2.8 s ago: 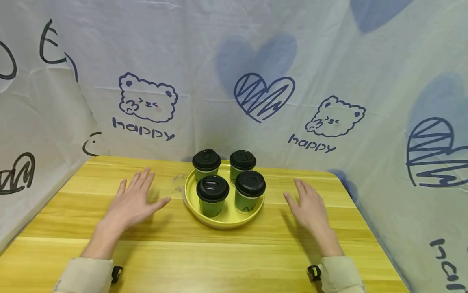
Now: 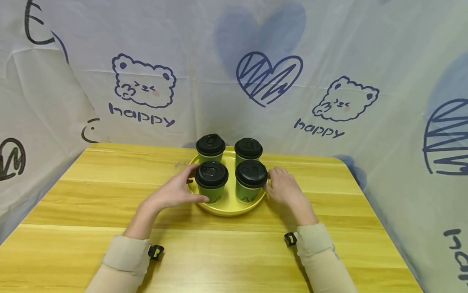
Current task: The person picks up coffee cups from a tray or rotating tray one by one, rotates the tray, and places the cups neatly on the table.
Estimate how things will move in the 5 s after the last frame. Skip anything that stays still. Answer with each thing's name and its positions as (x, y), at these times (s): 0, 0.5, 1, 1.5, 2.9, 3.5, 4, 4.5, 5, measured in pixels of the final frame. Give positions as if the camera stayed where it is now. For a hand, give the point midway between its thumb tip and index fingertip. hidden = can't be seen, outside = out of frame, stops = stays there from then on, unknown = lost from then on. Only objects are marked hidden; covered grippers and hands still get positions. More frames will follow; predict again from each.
green paper cup with black lid: (211, 182) (212, 183) (212, 183) (210, 182) (159, 148) (142, 143) (135, 143) (134, 147) (134, 150)
left hand: (205, 180) (209, 181) (209, 179) (208, 177) (159, 149) (143, 144) (136, 142) (133, 146) (133, 150)

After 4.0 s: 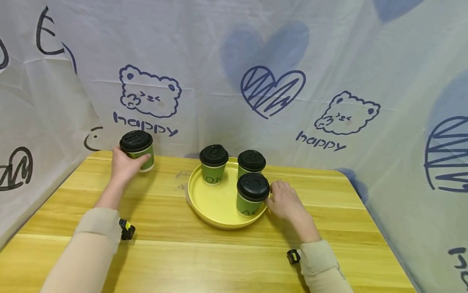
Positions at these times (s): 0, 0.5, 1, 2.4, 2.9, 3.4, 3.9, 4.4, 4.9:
left hand: (139, 150) (136, 154) (136, 157) (158, 146) (184, 163) (193, 183) (194, 196) (193, 195) (192, 186)

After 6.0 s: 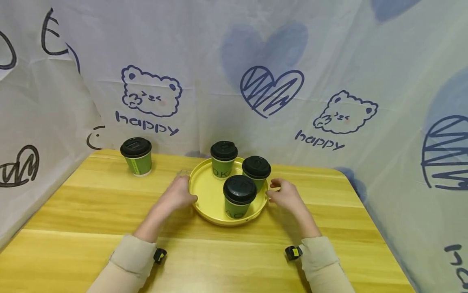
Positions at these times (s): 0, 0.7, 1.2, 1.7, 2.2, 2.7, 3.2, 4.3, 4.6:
green paper cup with black lid: (239, 196) (232, 197) (227, 197) (224, 197) (220, 196) (217, 194) (213, 192) (208, 188) (206, 185)
green paper cup with black lid: (255, 173) (257, 180) (256, 182) (255, 185) (253, 189) (252, 190) (250, 192) (244, 196) (241, 197)
green paper cup with black lid: (223, 160) (230, 159) (233, 159) (236, 160) (239, 161) (241, 161) (244, 162) (249, 165) (252, 167)

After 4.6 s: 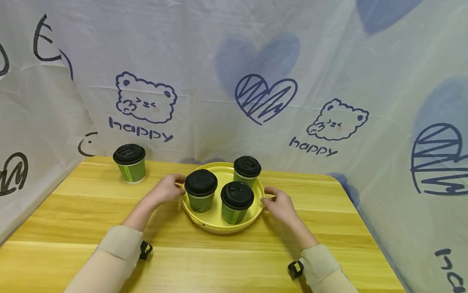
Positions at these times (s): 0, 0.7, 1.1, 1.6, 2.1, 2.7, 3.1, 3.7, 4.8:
green paper cup with black lid: (236, 203) (232, 204) (228, 204) (224, 203) stops
green paper cup with black lid: (246, 173) (248, 176) (250, 178) (251, 182) stops
left hand: (187, 184) (188, 190) (188, 193) (187, 188) (188, 188) (186, 185) (190, 178) (198, 175) (199, 177)

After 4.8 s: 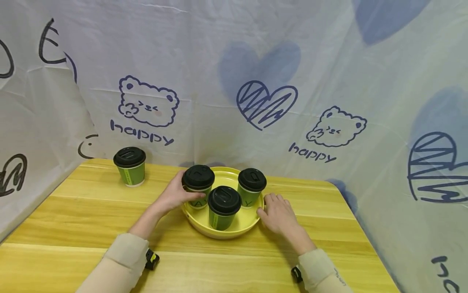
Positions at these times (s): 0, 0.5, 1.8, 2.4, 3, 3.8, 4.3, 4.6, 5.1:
green paper cup with black lid: (198, 186) (197, 182) (186, 164) (171, 162) (166, 164) (165, 168) stops
left hand: (199, 181) (199, 177) (187, 161) (173, 157) (166, 157) (166, 162) (164, 164) (162, 168) (157, 172)

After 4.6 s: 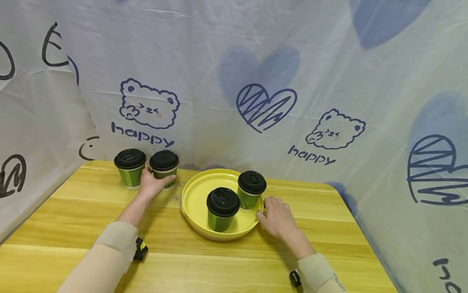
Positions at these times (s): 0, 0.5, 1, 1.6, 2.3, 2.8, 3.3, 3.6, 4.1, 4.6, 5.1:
green paper cup with black lid: (222, 209) (222, 209) (222, 209) (222, 209) (221, 210) (218, 210) (215, 209) (214, 208) (211, 205) (208, 205) (206, 202)
green paper cup with black lid: (251, 190) (251, 190) (251, 190) (251, 190) (250, 191) (251, 192) (251, 194) (250, 196) (250, 198) (248, 200) (248, 202)
left hand: (163, 169) (158, 174) (167, 178) (184, 194) (188, 199) (187, 196) (187, 193) (187, 191) (187, 192) (187, 193) (188, 189)
right hand: (259, 207) (259, 207) (259, 208) (259, 208) (258, 209) (261, 198) (260, 197) (260, 200) (259, 204) (260, 204) (259, 198)

